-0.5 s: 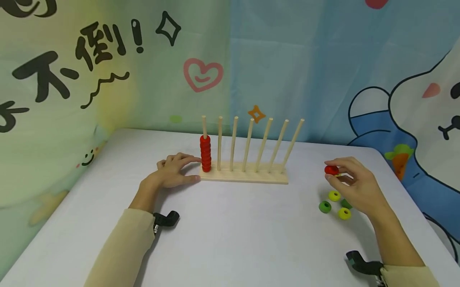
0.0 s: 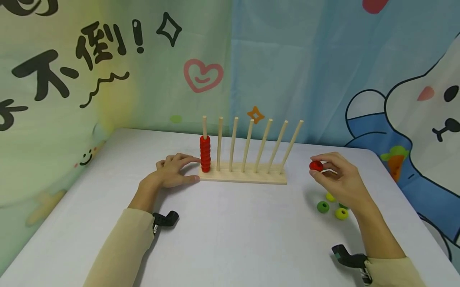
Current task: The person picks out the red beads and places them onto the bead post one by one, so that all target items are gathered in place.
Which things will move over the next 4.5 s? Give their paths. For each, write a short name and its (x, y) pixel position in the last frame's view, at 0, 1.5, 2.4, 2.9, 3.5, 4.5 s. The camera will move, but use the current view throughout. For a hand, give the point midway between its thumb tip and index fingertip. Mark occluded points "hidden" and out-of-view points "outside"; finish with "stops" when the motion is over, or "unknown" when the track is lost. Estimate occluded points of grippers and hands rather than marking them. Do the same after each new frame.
red wooden bead: (316, 166) (284, 144) (260, 133) (250, 132) (228, 129) (207, 118)
right hand: (314, 167) (286, 146) (262, 137) (252, 135) (233, 135) (212, 121)

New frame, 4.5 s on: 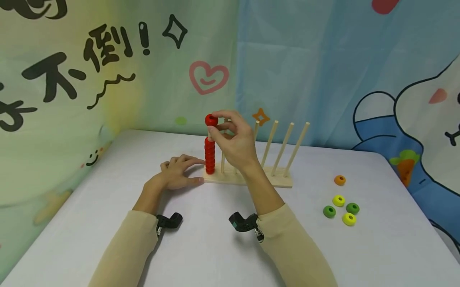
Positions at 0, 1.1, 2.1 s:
red wooden bead: (211, 120) (209, 137) (209, 137)
right hand: (217, 123) (215, 127) (234, 159)

